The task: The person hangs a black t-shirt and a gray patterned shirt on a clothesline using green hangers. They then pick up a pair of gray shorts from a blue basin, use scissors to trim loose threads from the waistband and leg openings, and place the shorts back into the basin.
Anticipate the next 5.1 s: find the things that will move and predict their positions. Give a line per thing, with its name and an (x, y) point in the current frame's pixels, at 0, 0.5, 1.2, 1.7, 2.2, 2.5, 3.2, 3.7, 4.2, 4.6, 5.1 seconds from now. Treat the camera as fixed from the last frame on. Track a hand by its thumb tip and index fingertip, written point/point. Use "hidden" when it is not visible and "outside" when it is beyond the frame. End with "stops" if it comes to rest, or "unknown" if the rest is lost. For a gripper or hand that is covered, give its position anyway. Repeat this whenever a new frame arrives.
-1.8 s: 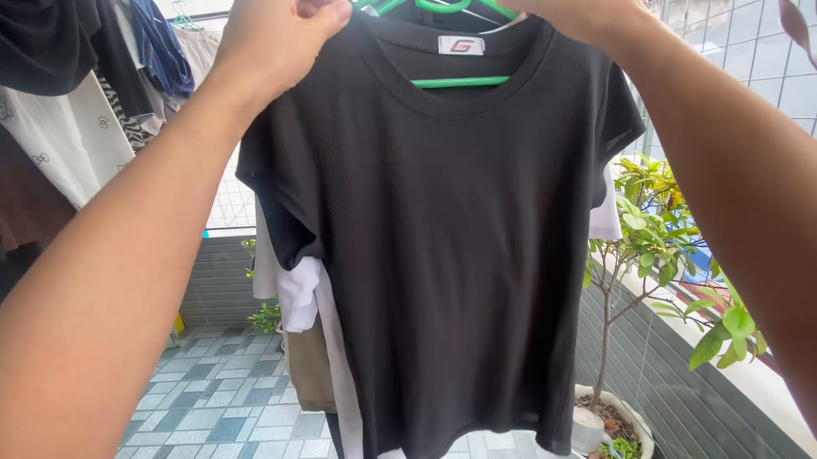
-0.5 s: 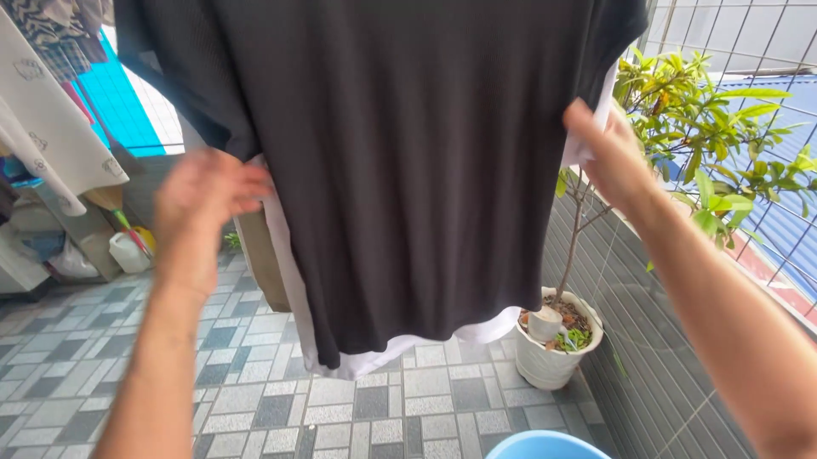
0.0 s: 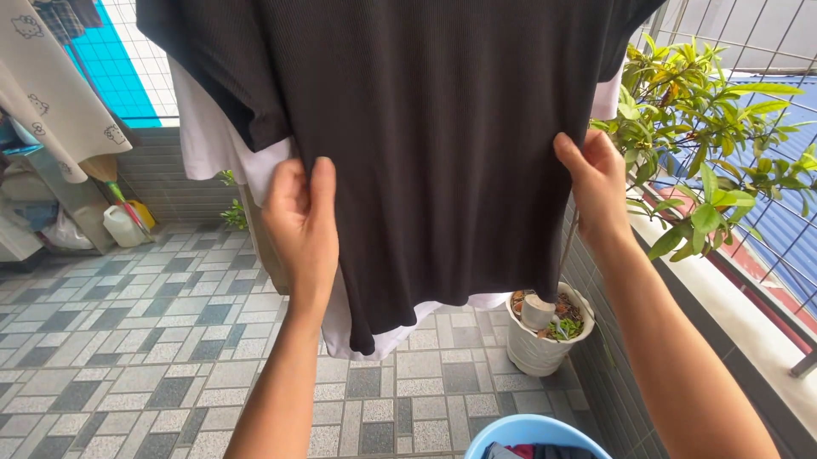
black t-shirt: (428, 115) (430, 146) (442, 278) (516, 267) stops
gray patterned button-up shirt: (503, 453) (503, 453) (503, 453) (503, 453) (503, 453) outside (570, 441) (608, 451) outside (658, 449) outside
left hand: (323, 164)/(321, 170) (348, 238)/(329, 243) (358, 343)/(364, 353) outside outside outside (522, 414)/(545, 435) (581, 441)/(578, 438) outside (613, 424)/(638, 431) (582, 445)/(584, 449)
right hand: (558, 136)/(567, 138) (532, 220)/(544, 221) (551, 313)/(555, 329) (586, 453)/(580, 453) outside outside outside outside outside outside outside

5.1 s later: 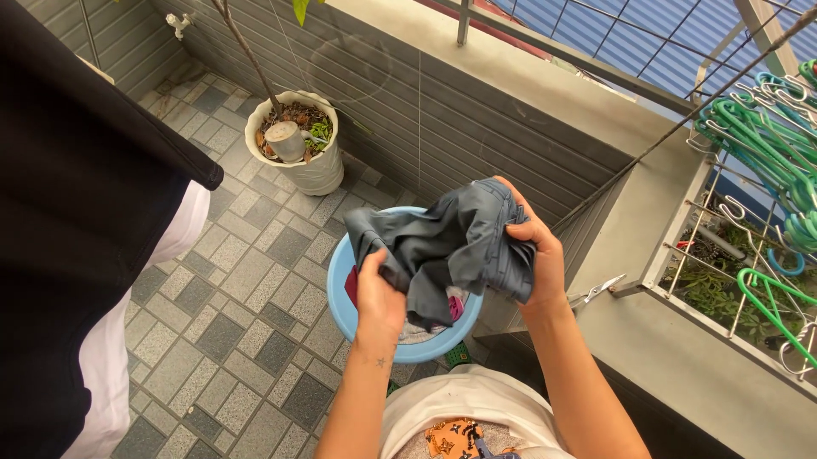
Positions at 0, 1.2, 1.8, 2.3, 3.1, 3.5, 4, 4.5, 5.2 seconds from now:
gray patterned button-up shirt: (447, 249) (472, 276) (449, 249) (436, 246) (473, 237) (461, 251) (432, 261) (415, 260) (412, 282)
left hand: (384, 252)/(388, 251) (475, 253)/(475, 222) (416, 227)/(423, 218) (391, 216)/(394, 213) (458, 263)/(445, 226) (353, 241)/(354, 226) (302, 212)/(301, 196) (315, 228)/(310, 223) (400, 217)/(390, 210)
right hand: (506, 230)/(498, 177) (477, 232)/(477, 189) (486, 207)/(498, 180) (471, 210)/(464, 214) (512, 208)/(508, 171) (579, 169)/(581, 157) (570, 170)/(580, 155) (529, 228)/(534, 225) (395, 254)/(387, 238)

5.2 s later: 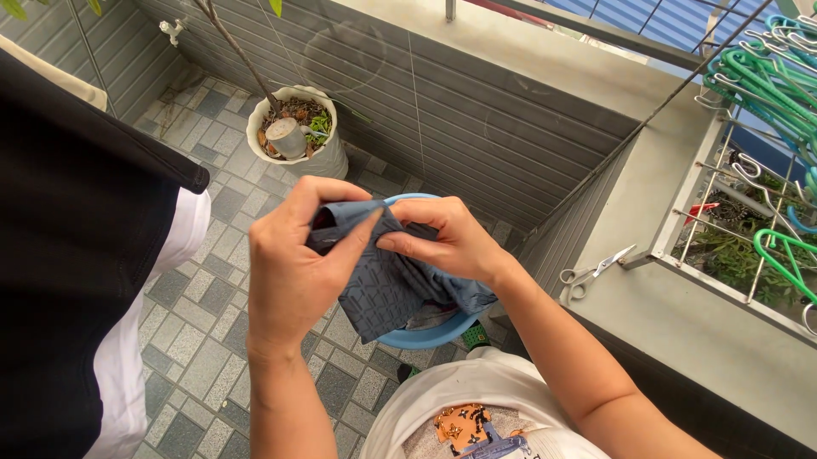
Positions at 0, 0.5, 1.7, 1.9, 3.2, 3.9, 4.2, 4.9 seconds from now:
gray patterned button-up shirt: (396, 274) (349, 252) (634, 239) (633, 242) (545, 219) (401, 235) (368, 253) (387, 239)
green plastic hanger: (789, 261) (789, 261) outside outside outside (447, 261) (423, 287) (453, 207)
left hand: (375, 210)/(363, 204) (278, 175)/(237, 167) (675, 203)/(666, 193) (670, 205)/(663, 195) (560, 155)/(554, 139) (398, 187)/(383, 167) (313, 189)/(294, 173) (471, 259)/(458, 254)
right hand: (380, 247)/(371, 231) (435, 249)/(430, 244) outside outside outside (444, 245)/(433, 218) (443, 246)/(450, 239) (454, 184)/(486, 180)

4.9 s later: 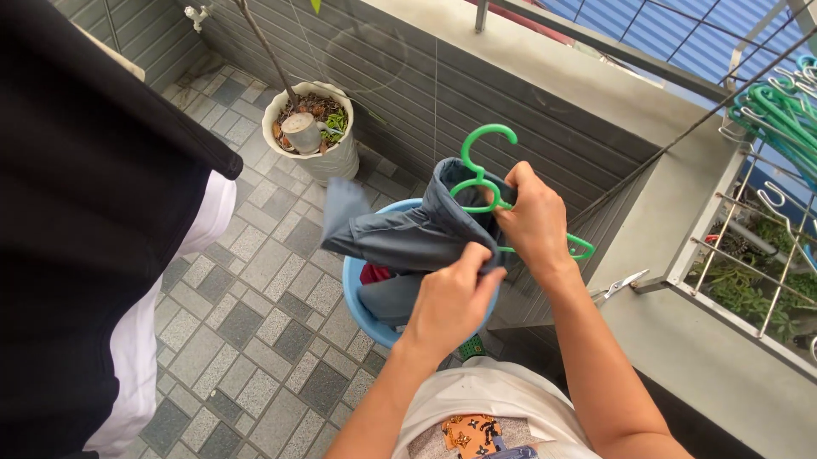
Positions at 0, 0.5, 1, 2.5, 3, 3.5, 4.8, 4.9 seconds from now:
gray patterned button-up shirt: (411, 242) (423, 260) (412, 255) outside hidden hidden hidden hidden
green plastic hanger: (492, 217) (470, 214) (449, 203) hidden hidden hidden hidden hidden
left hand: (498, 269)/(484, 263) (400, 218)/(392, 215) (357, 206)/(355, 203) unknown
right hand: (481, 194)/(513, 192) (489, 218)/(506, 195) (513, 174)/(521, 164) unknown

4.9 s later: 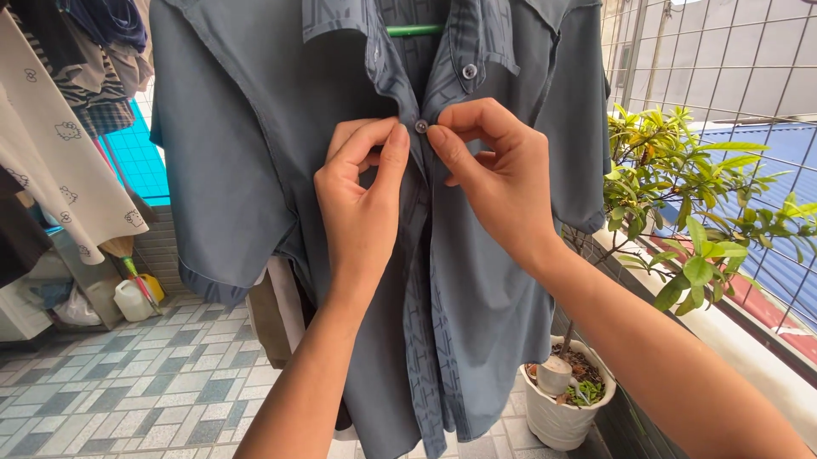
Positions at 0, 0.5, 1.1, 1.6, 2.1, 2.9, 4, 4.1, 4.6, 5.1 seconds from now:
gray patterned button-up shirt: (408, 210) (416, 212) (423, 210) (425, 210) (410, 208) (400, 204) (397, 226) (397, 227) (386, 232) (387, 237)
left hand: (404, 128)/(413, 132) (412, 125)/(421, 126) (429, 125)/(430, 131) (431, 121)/(430, 123) (289, 9)/(278, 16) outside/(115, 5) (306, 320)/(296, 302) (325, 316)/(317, 301) (273, 314)/(266, 288) (320, 332)/(314, 346)
right hand: (429, 128)/(435, 135) (435, 119)/(437, 123) (442, 116)/(444, 124) (440, 105)/(438, 123) (546, 13)/(572, 15) outside (549, 235)/(558, 233) (506, 250)/(504, 251) (415, 193)/(438, 214) (412, 268)/(433, 284)

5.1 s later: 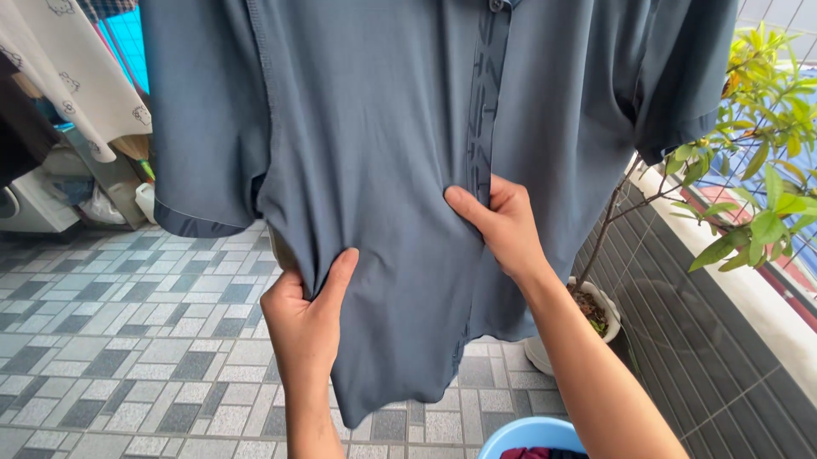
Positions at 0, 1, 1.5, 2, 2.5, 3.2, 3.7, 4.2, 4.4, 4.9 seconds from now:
gray patterned button-up shirt: (428, 153) (423, 199) (422, 208) (437, 171) (435, 133) (410, 151) (403, 182) (392, 236) (400, 280) (390, 315)
left hand: (348, 253)/(339, 267) (371, 356)/(365, 372) (349, 362)/(348, 359) (486, 288)/(486, 266) (490, 198)/(474, 195) (424, 230)/(428, 239) (451, 270)/(437, 263) (425, 336)/(417, 340) (425, 359)/(419, 373) (491, 426)/(491, 428)
right hand: (453, 192)/(474, 212) (467, 334)/(466, 341) (466, 344)/(464, 366) (602, 247)/(596, 246) (685, 96)/(661, 85) (612, 146)/(624, 130) (586, 216)/(593, 223) (535, 313)/(543, 330) (537, 351)/(544, 366) outside

